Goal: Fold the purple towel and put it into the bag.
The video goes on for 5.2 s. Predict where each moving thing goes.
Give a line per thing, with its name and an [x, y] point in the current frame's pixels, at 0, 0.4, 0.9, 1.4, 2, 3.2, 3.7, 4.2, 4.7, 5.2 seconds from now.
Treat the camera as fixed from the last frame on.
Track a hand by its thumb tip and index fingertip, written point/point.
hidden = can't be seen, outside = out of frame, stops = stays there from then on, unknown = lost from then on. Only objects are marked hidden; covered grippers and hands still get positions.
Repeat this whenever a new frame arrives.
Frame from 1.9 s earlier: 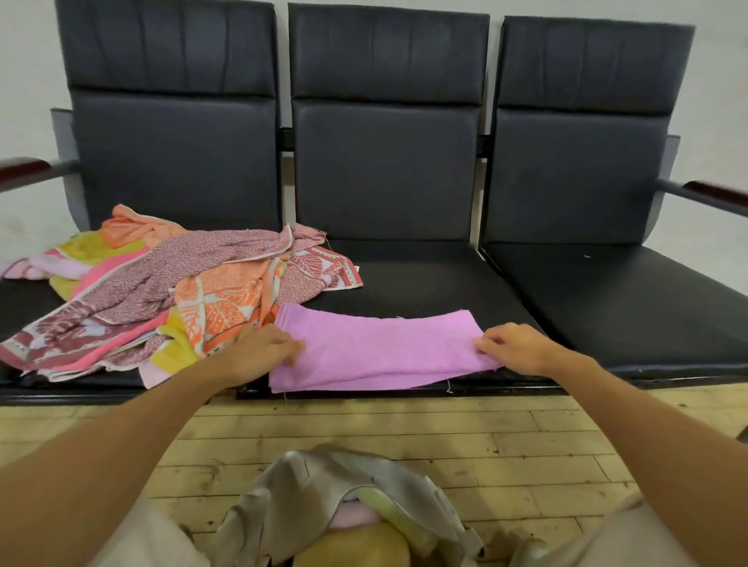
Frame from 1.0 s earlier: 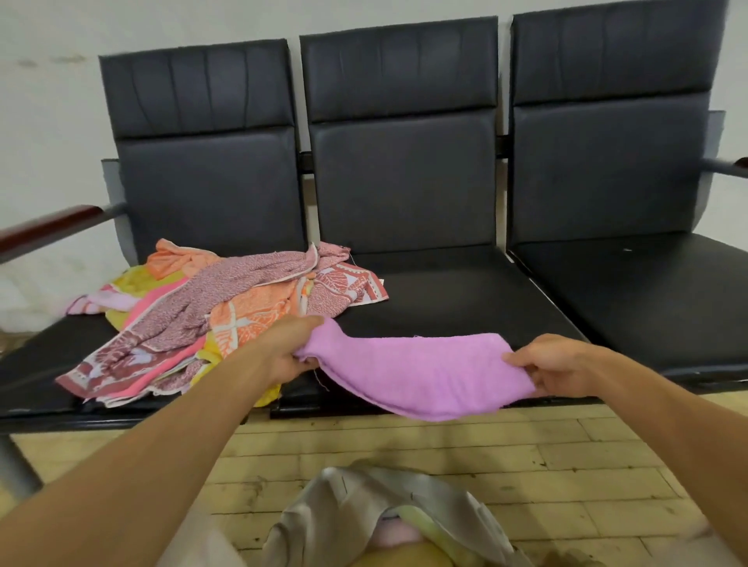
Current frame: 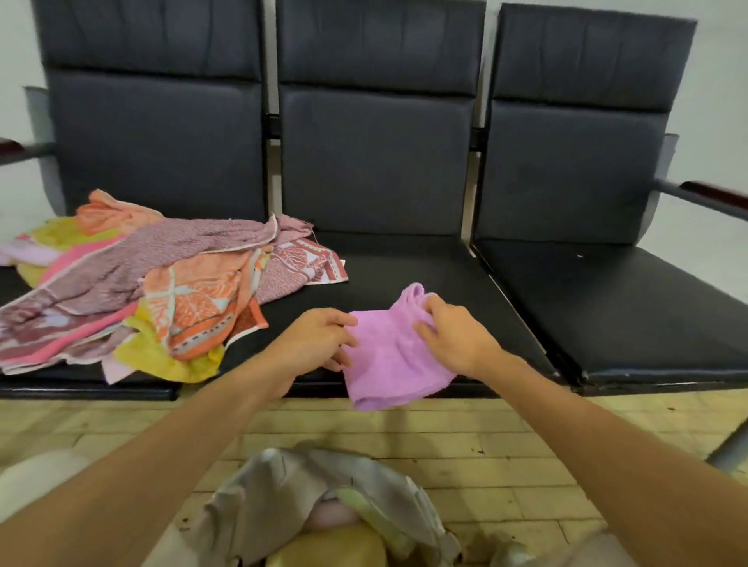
purple towel: [394, 353] [350, 373] [362, 417] [360, 366] [367, 374] [372, 373] [382, 360] [384, 377] [382, 369] [373, 355]
left hand: [347, 336]/[361, 322] [338, 357]/[350, 279] [327, 391]/[318, 376] [308, 310]/[308, 293] [294, 326]/[314, 301] [328, 324]/[340, 316] [318, 317]/[332, 282] [321, 314]/[343, 333] [336, 372]/[348, 357] [320, 344]/[336, 310]
right hand: [419, 320]/[425, 321] [339, 314]/[329, 296] [387, 393]/[378, 361] [410, 303]/[399, 284] [424, 321]/[411, 308] [426, 361]/[418, 345] [429, 326]/[413, 287] [436, 304]/[420, 328] [435, 376]/[422, 361] [421, 367]/[407, 321]

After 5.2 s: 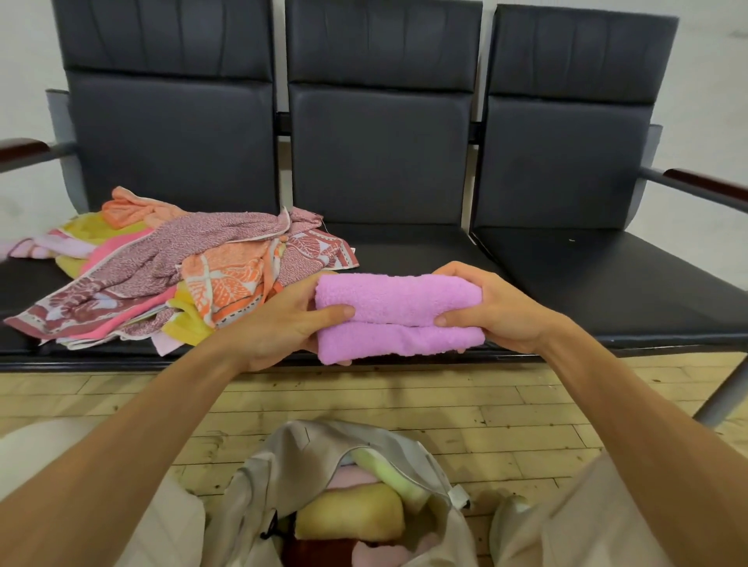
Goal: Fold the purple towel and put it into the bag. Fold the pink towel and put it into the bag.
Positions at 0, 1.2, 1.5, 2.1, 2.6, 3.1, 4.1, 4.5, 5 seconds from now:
purple towel: [399, 316] [375, 364] [383, 401] [360, 523] [324, 525] [336, 547] stops
pink speckled towel with leaf border: [147, 256] [147, 256] [147, 256] [147, 256] [147, 256] [147, 256] [147, 256] [139, 256] [159, 233]
white cloth bag: [347, 503] [347, 503] [347, 503] [347, 503] [330, 493] [336, 527] [342, 500] stops
left hand: [355, 308]/[365, 281] [384, 387]/[376, 356] [362, 435]/[349, 398] [343, 548]/[334, 513] [281, 562]/[286, 563] [288, 537]/[289, 542] [105, 326]/[95, 317] [109, 327]/[103, 321] [89, 257]/[91, 264]
right hand: [437, 327]/[423, 291] [382, 375]/[380, 352] [389, 433]/[371, 388] [367, 522]/[362, 512] [331, 531]/[323, 510] [365, 514]/[349, 519] [198, 308]/[195, 303] [211, 309]/[203, 303] [181, 283]/[181, 288]

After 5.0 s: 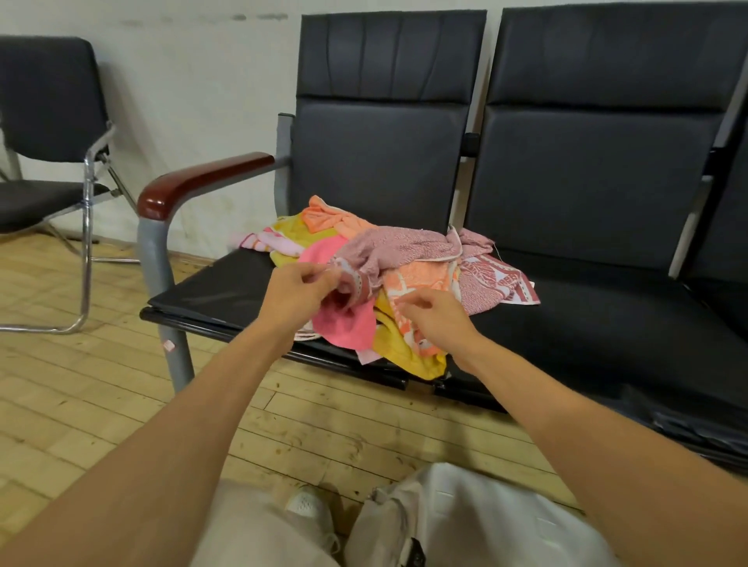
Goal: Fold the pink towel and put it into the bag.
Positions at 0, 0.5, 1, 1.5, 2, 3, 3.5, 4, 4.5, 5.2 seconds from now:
pink speckled towel with leaf border: [386, 251] [508, 303] [583, 375] [582, 418] [613, 430] [627, 471] [627, 468] [626, 469] [655, 435] [662, 332]
left hand: [343, 269]/[346, 277] [538, 295]/[558, 320] [563, 358]/[559, 362] [630, 422]/[639, 421] [613, 359]/[627, 370] [600, 415]/[592, 402] [599, 437]/[549, 431] [566, 367]/[575, 373] [586, 300]/[597, 305] [602, 56]/[565, 86]
right hand: [398, 302]/[394, 306] [536, 280]/[544, 285] [647, 371]/[648, 423] [630, 381]/[606, 401] [648, 354]/[633, 362] [744, 372]/outside outside outside outside outside

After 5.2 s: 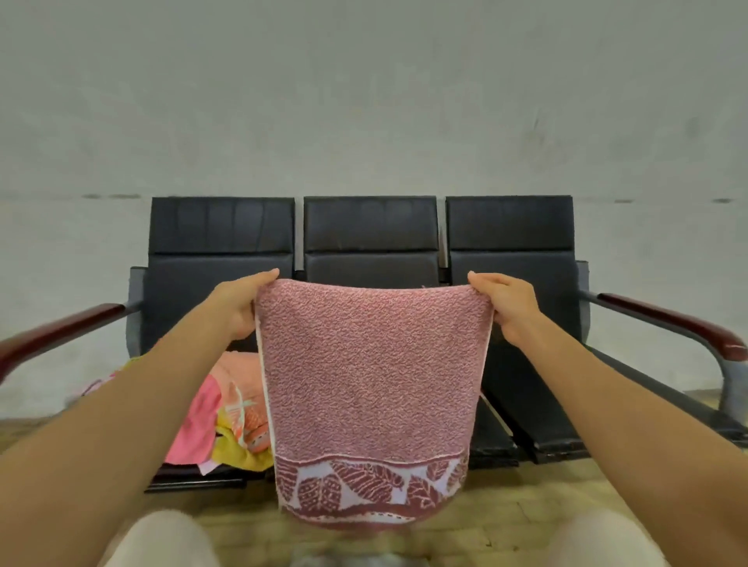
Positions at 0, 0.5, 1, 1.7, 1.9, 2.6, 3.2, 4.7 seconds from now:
pink speckled towel with leaf border: [372, 392] [375, 388] [382, 402] [386, 401] [384, 422] [371, 430] [375, 422] [375, 439]
left hand: [280, 276]/[278, 283] [270, 288]/[273, 283] [285, 307]/[278, 300] [310, 326]/[311, 333] [321, 368]/[318, 374] [324, 430]/[324, 424] [314, 396]/[321, 400] [327, 383]/[325, 380]
right hand: [466, 279]/[465, 278] [481, 280]/[483, 279] [477, 313]/[480, 301] [459, 320]/[454, 328] [445, 363]/[440, 366] [419, 424]/[415, 422] [451, 392]/[444, 393] [427, 432]/[424, 440]

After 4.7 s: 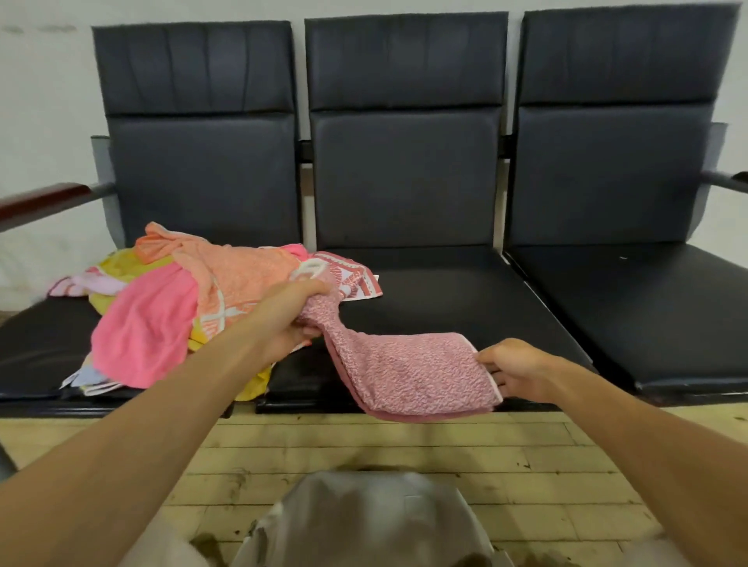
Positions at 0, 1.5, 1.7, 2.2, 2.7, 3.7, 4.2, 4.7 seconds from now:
pink speckled towel with leaf border: [403, 368] [418, 468] [423, 484] [391, 387] [410, 407] [395, 408] [400, 422] [423, 418]
left hand: [332, 292]/[330, 287] [380, 442]/[390, 324] [371, 447]/[360, 421] [359, 345]/[354, 313] [345, 345]/[364, 312] [360, 368]/[379, 294] [373, 388]/[378, 304] [391, 398]/[416, 357]
right hand: [476, 360]/[470, 368] [414, 417]/[400, 414] [413, 428]/[394, 414] [463, 390]/[466, 378] [466, 342]/[448, 309] [482, 294]/[461, 332] [414, 422]/[401, 388] [436, 403]/[427, 366]

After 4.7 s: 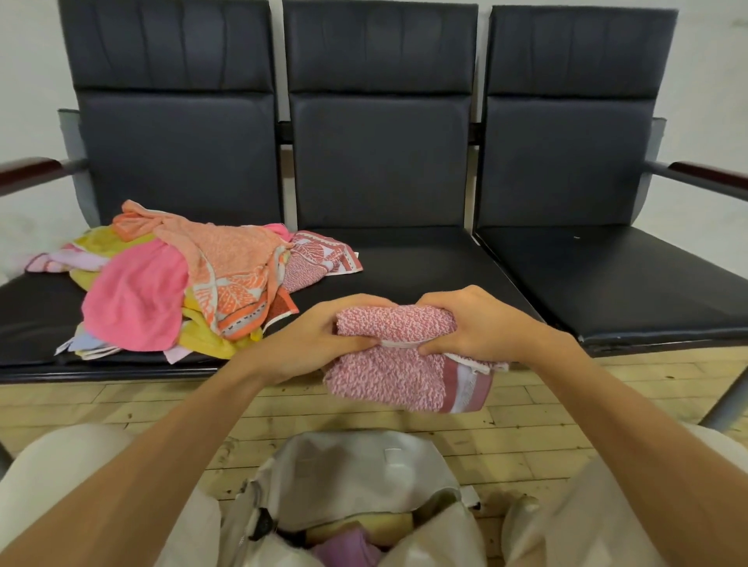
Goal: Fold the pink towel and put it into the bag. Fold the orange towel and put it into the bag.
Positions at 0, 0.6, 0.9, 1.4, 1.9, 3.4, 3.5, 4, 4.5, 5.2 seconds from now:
pink speckled towel with leaf border: [403, 358] [396, 363] [391, 373] [359, 389] [373, 402] [391, 494] [363, 515] [388, 566] [346, 477] [339, 484]
white cloth bag: [354, 510] [354, 510] [354, 510] [354, 510] [354, 510] [358, 527] [356, 520] [360, 522] [349, 528] [349, 528]
left hand: [377, 340]/[398, 307] [359, 340]/[391, 317] [373, 334]/[373, 345] [367, 412]/[378, 396] [359, 431]/[380, 400] [363, 445]/[362, 453] [376, 426]/[373, 435] [385, 432]/[384, 432] [385, 392]/[390, 390] [313, 350]/[320, 344]
right hand: [414, 347]/[407, 319] [412, 369]/[399, 343] [410, 368]/[396, 343] [401, 372]/[372, 339] [412, 426]/[398, 395] [430, 501]/[405, 472] [405, 514]/[380, 484] [424, 559]/[410, 545] [378, 488]/[371, 461] [352, 355]/[348, 353]

